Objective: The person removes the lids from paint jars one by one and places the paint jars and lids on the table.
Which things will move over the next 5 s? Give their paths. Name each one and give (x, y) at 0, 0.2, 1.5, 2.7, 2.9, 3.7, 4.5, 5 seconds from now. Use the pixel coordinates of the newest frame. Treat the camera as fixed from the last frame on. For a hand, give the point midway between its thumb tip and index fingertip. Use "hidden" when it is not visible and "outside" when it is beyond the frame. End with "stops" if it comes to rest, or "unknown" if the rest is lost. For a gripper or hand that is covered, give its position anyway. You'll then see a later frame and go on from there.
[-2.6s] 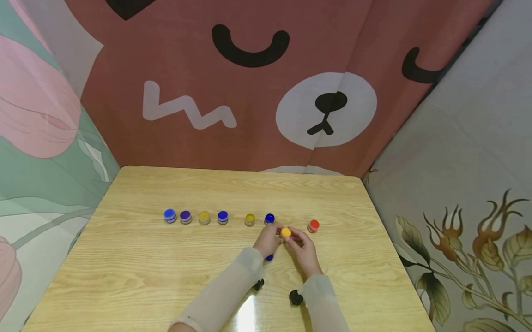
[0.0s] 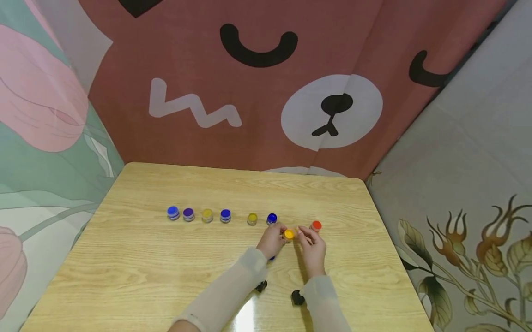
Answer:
bright yellow paint jar: (288, 236) (290, 235) (293, 225) stops
clear lid with yellow paint: (298, 233) (302, 233) (290, 256) (290, 258) hidden hidden hidden hidden
left hand: (289, 236) (290, 236) (290, 224) (296, 235) (304, 239) (310, 229) (312, 233) (311, 235)
right hand: (301, 229) (307, 231) (293, 253) (306, 250) (316, 245) (325, 232) (321, 233) (318, 237)

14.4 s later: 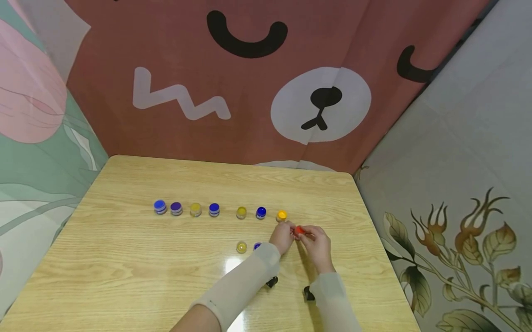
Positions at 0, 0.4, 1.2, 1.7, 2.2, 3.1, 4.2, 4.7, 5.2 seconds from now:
red paint jar: (298, 232) (299, 233) (300, 226) (301, 222) stops
clear lid with red paint: (299, 230) (302, 230) (305, 241) (302, 245) stops
left hand: (298, 233) (300, 235) (299, 229) (300, 228) (297, 227) (294, 237) (215, 227) (213, 218) (211, 216)
right hand: (302, 232) (308, 227) (311, 237) (306, 241) (307, 243) (308, 242) (239, 222) (224, 215) (221, 215)

